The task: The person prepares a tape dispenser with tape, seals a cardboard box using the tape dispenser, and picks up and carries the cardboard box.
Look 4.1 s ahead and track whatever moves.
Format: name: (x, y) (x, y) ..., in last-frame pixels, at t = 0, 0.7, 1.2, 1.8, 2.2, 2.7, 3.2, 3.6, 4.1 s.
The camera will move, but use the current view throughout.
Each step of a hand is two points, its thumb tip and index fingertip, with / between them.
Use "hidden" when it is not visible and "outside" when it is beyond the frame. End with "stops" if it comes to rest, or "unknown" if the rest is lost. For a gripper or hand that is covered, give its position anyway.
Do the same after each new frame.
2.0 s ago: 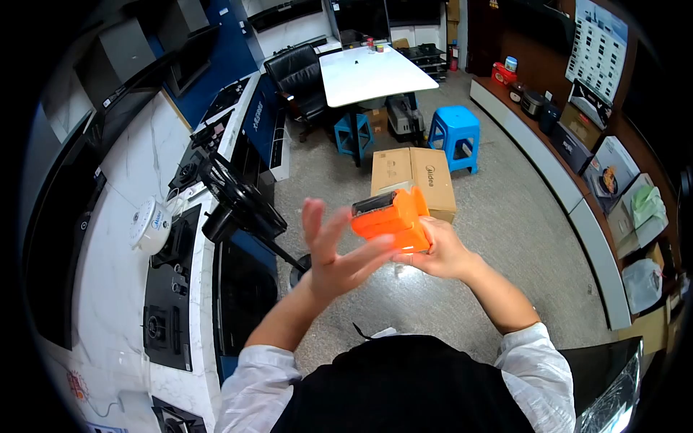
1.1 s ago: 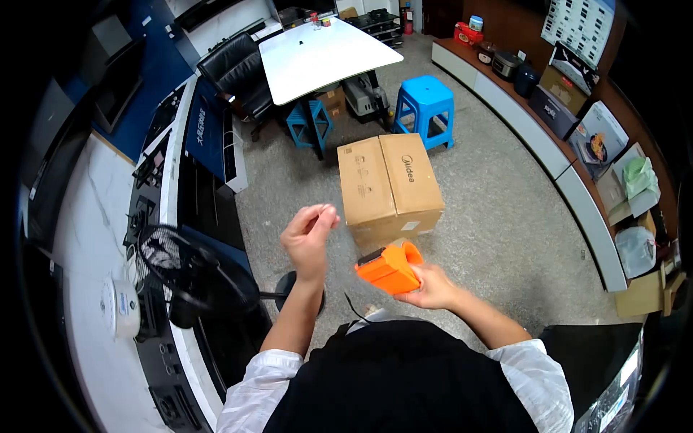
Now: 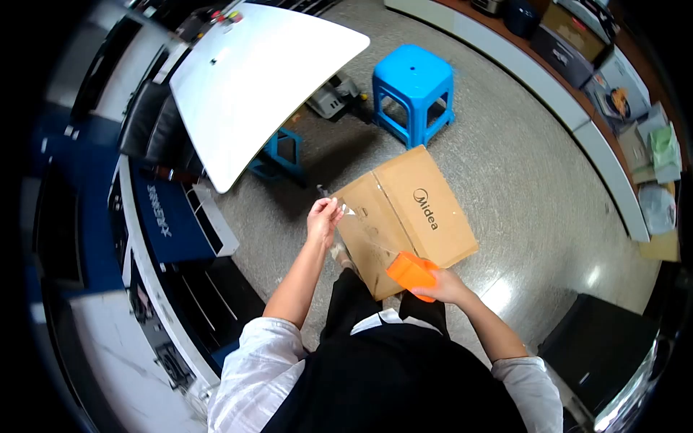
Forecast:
orange tape dispenser: (413, 274) (389, 204) (386, 201) (386, 200) (385, 201) (387, 206) (387, 204) (386, 200) (413, 232)
left hand: (335, 198)/(332, 201) (366, 150)/(363, 150) (364, 151)/(362, 152) (371, 163)/(368, 165) (376, 172)/(374, 173) (375, 177)/(373, 180) (376, 170)/(378, 180) (382, 168)/(382, 164) (382, 170)/(382, 168)
right hand: (414, 291)/(422, 275) (386, 204)/(395, 210) (384, 202)/(392, 207) (383, 200)/(391, 207) (382, 201)/(392, 208) (382, 207)/(392, 213) (382, 205)/(392, 211) (383, 200)/(393, 208) (410, 233)/(421, 241)

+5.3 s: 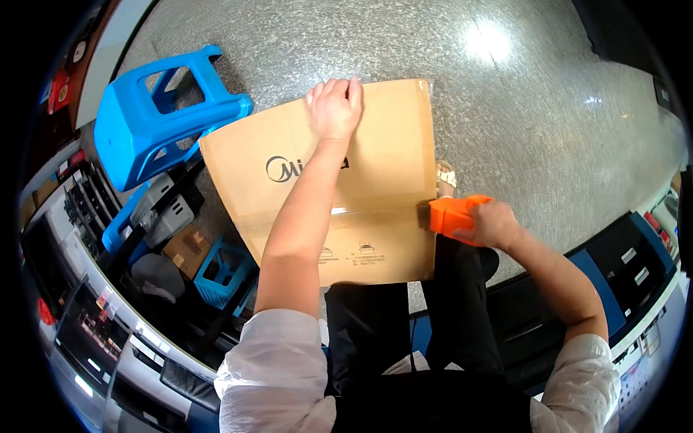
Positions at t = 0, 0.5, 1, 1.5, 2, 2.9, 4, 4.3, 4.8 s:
orange tape dispenser: (458, 218) (466, 207) (522, 208) (446, 190) (492, 230) (445, 170) (285, 230) (155, 356) (162, 354)
large Midea cardboard box: (338, 189) (338, 180) (351, 180) (353, 165) (362, 178) (338, 177) stops
left hand: (356, 82)/(348, 91) (431, 231)/(429, 194) (426, 239)/(429, 206) (431, 240)/(437, 197) (465, 174)/(463, 161) (451, 153)/(448, 155) (261, 358)/(266, 356) (243, 379)/(243, 373) (226, 371)/(228, 374)
right hand: (457, 233)/(478, 219) (465, 223)/(480, 210) (518, 219)/(526, 215) (434, 197)/(438, 198) (506, 222)/(492, 226) (465, 164)/(452, 159) (295, 257)/(295, 231) (165, 359)/(163, 357) (197, 359)/(184, 354)

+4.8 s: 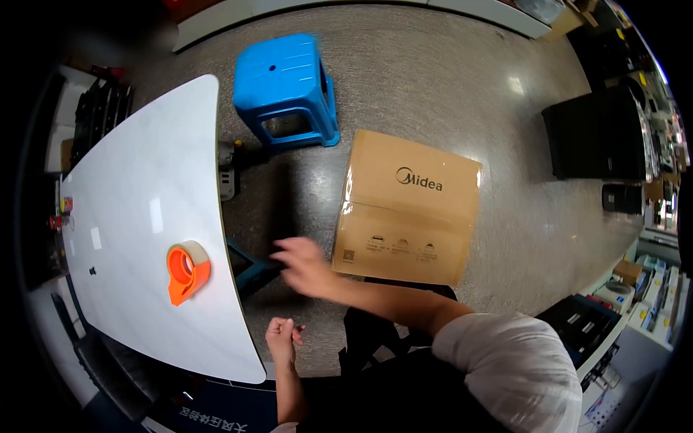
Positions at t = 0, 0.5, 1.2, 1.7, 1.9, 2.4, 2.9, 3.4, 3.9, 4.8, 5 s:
large Midea cardboard box: (408, 209) (408, 209) (408, 209) (408, 209) (403, 209) (432, 213) (496, 231) (499, 234) (513, 236) (544, 240) (560, 241)
left hand: (289, 319)/(290, 325) (326, 258)/(328, 253) (287, 185)/(288, 187) (355, 126)/(352, 136) (353, 123)/(354, 132) (398, 124)/(395, 133) (532, 168)/(524, 173) (561, 190)/(556, 193) (520, 166)/(516, 170) (560, 185)/(559, 189) (575, 191)/(573, 195)
right hand: (293, 274)/(282, 260) (452, 313)/(453, 313) (373, 291)/(372, 294) (351, 282)/(339, 275) (359, 264)/(344, 255) (380, 266)/(370, 259) (493, 305)/(480, 302) (518, 290)/(513, 292) (511, 286)/(501, 286) (538, 281)/(531, 281) (560, 278)/(553, 278)

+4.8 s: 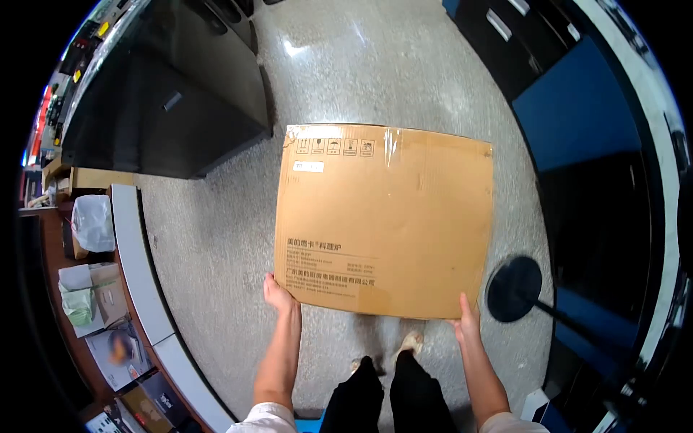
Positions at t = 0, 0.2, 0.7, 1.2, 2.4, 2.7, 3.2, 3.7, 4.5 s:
large Midea cardboard box: (383, 220) (375, 141) (363, 20) outside outside outside outside outside outside
left hand: (267, 274)/(277, 274) (260, 190)/(270, 189) (279, 36)/(286, 37) outside outside outside outside outside outside
right hand: (463, 296)/(463, 289) (462, 194)/(460, 197) (425, 13)/(427, 28) outside outside outside outside outside outside

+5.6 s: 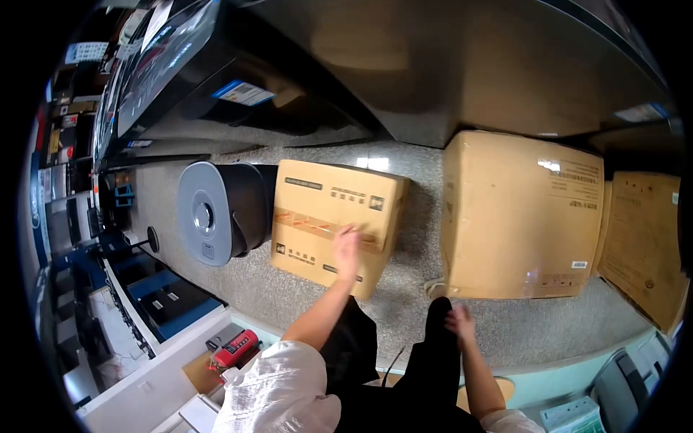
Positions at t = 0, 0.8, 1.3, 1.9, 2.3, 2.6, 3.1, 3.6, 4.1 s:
smaller Tonze cardboard box with printed tape: (336, 225) (337, 242) (367, 285) (376, 300) (410, 305) (406, 311) (418, 372) (532, 383) (632, 222)
left hand: (354, 235)/(359, 233) (264, 267)/(278, 264) (289, 292)/(300, 296) (347, 241)/(360, 245) (346, 263)/(354, 263) (353, 267)/(360, 268) (353, 316)/(359, 314) (416, 316)/(437, 310) (537, 218)/(550, 221)
right hand: (461, 303)/(456, 302) (372, 217)/(383, 209) (419, 290)/(430, 283) (408, 341)/(410, 342) (476, 338)/(472, 336) (476, 338)/(471, 335) (477, 422)/(471, 417) unknown

